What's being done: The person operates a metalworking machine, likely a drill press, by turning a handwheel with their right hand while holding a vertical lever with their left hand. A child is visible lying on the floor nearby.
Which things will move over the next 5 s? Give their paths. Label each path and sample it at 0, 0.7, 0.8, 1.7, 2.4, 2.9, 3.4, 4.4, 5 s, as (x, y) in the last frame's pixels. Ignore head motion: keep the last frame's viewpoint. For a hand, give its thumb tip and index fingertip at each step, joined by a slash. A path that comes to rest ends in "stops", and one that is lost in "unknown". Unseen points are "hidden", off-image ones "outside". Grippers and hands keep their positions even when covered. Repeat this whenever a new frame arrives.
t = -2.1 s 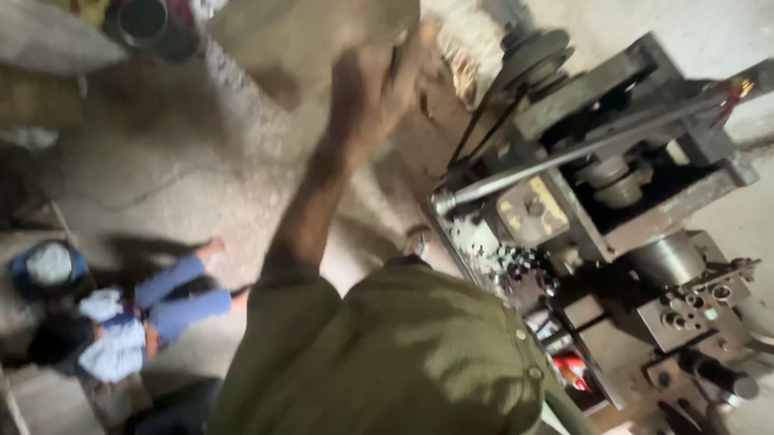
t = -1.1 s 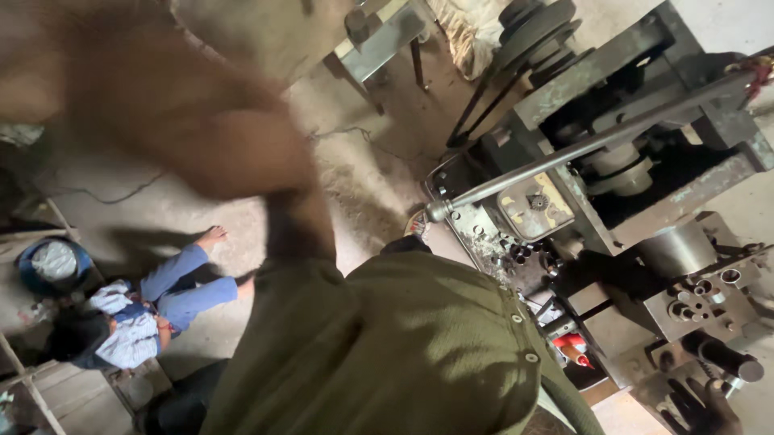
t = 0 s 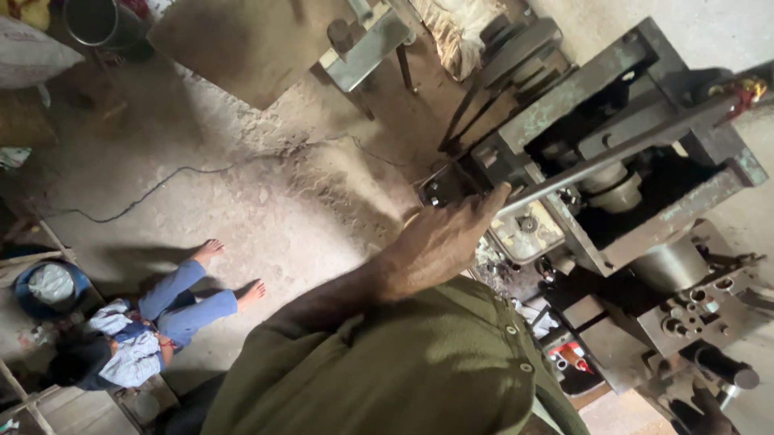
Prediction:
long steel lever with red-gold ribbon: (599, 161) (604, 181) (597, 181) (590, 158) (491, 136) (511, 120) (530, 147) (532, 142) (518, 139)
bunch of small metal rings: (699, 296) (699, 296) (699, 296) (699, 296) (699, 296) (699, 296) (699, 296) (746, 311) (751, 305)
left hand: (469, 239)/(495, 177) (468, 261)/(473, 218) (484, 224)/(478, 210) (499, 206)/(493, 188) (395, 163)/(413, 154) (411, 184)/(389, 135) (434, 242)/(426, 180) (444, 244)/(435, 185) (442, 239)/(433, 183)
right hand: (703, 368)/(696, 367) (689, 374)/(679, 375) (691, 374)/(680, 375) (696, 386)/(687, 379) (675, 353)/(687, 365) (697, 373)/(714, 376) (677, 288)/(681, 289) (678, 269)/(677, 257) (661, 267)/(664, 250)

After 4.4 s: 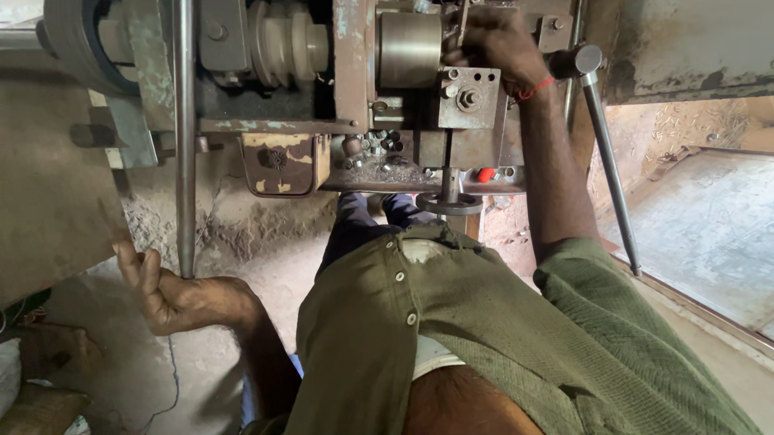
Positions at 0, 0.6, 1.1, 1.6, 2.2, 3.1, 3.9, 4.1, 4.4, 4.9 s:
long steel lever with red-gold ribbon: (185, 121) (184, 126) (185, 133) (187, 135) (298, 33) (273, 14) (275, 10) (267, 14) (266, 33) (236, 108)
bunch of small metal rings: (461, 43) (459, 32) (453, 34) (426, 98) (403, 152) (389, 141) stops
left hand: (175, 305)/(157, 250) (175, 300)/(156, 249) (179, 298)/(157, 248) (171, 306)/(159, 255) (195, 232)/(196, 216) outside (200, 254)/(187, 241) (177, 246)/(169, 233) (133, 255)/(156, 228) (110, 283)/(124, 260)
right hand: (466, 29)/(456, 19) (458, 42)/(447, 24) (476, 26)/(464, 27) (524, 103)/(534, 104) (404, 160)/(404, 138) (375, 94)/(381, 85) (395, 150)/(402, 150) (429, 179)/(435, 183) (429, 192)/(435, 197) (436, 193)/(443, 195)

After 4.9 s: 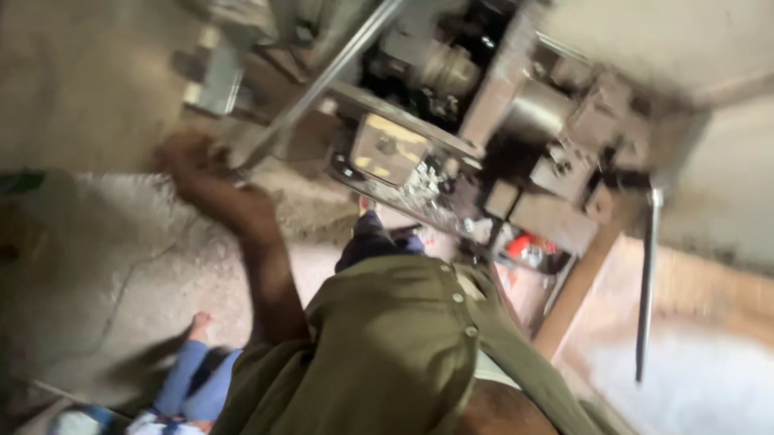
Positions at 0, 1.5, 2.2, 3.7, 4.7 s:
long steel lever with red-gold ribbon: (329, 75) (267, 58) (278, 51) outside outside
left hand: (178, 143)/(197, 132) (209, 183)/(232, 179) (213, 163)/(234, 167) (52, 43)/(60, 36) (39, 46)/(63, 58)
right hand: (452, 232)/(456, 237) (426, 235)/(435, 237) (423, 237)/(431, 241) (430, 233)/(426, 223) (477, 274)/(469, 276)

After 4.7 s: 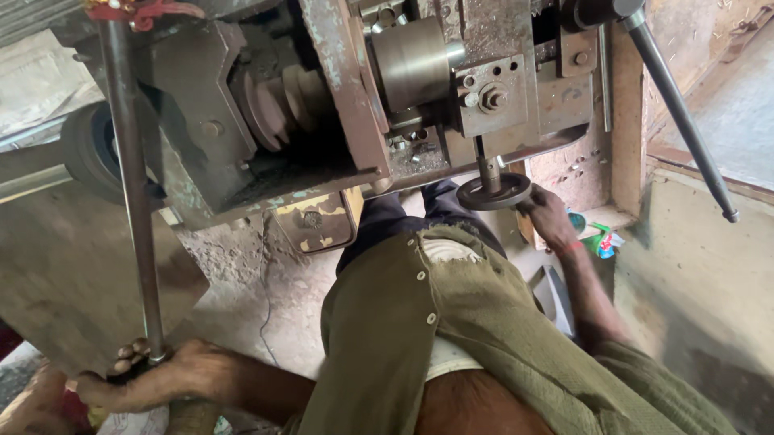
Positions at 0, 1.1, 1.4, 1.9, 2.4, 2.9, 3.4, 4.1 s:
long steel lever with red-gold ribbon: (134, 181) (128, 180) (137, 188) (133, 187) (128, 182) (131, 185) (151, 186) (126, 185)
left hand: (76, 385)/(95, 369) (79, 381)/(81, 369) (80, 385)/(96, 369) (79, 388)/(88, 368) (76, 381)/(94, 367) (89, 388)/(92, 367) (138, 383)/(108, 379) (74, 393)/(75, 371)
right hand: (520, 195)/(516, 198) (549, 185)/(509, 205) (552, 184)/(516, 210) (553, 177)/(518, 210) (447, 200)/(450, 199) (467, 198)/(471, 192) (457, 201)/(451, 187) (478, 212)/(478, 210)

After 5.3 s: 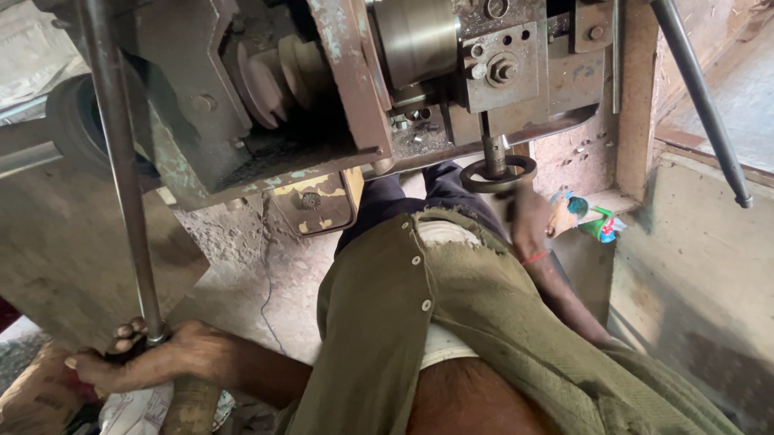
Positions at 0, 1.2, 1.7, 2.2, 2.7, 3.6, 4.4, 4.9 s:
right hand: (524, 179)/(502, 202) (514, 184)/(510, 177) (551, 167)/(514, 181) (562, 161)/(526, 196) (493, 177)/(488, 182) (512, 186)/(504, 182) (564, 163)/(532, 194) (519, 181)/(499, 200)

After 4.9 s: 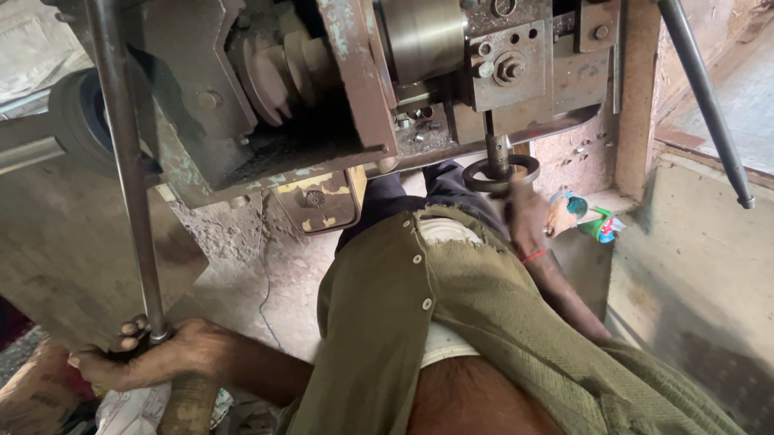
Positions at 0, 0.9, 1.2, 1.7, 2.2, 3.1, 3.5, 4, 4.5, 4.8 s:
left hand: (85, 367)/(85, 343) (89, 364)/(74, 342) (80, 364)/(74, 338) (85, 370)/(69, 347) (79, 366)/(82, 343) (177, 340)/(103, 360) (83, 364)/(73, 341) (81, 368)/(65, 341) (79, 364)/(76, 343) (80, 364)/(78, 345)
right hand: (521, 179)/(500, 198) (472, 189)/(465, 175) (512, 179)/(510, 165) (551, 165)/(514, 165) (562, 160)/(530, 197) (490, 180)/(479, 172) (512, 194)/(508, 177) (546, 168)/(513, 167) (564, 165)/(533, 199) (523, 181)/(500, 202)

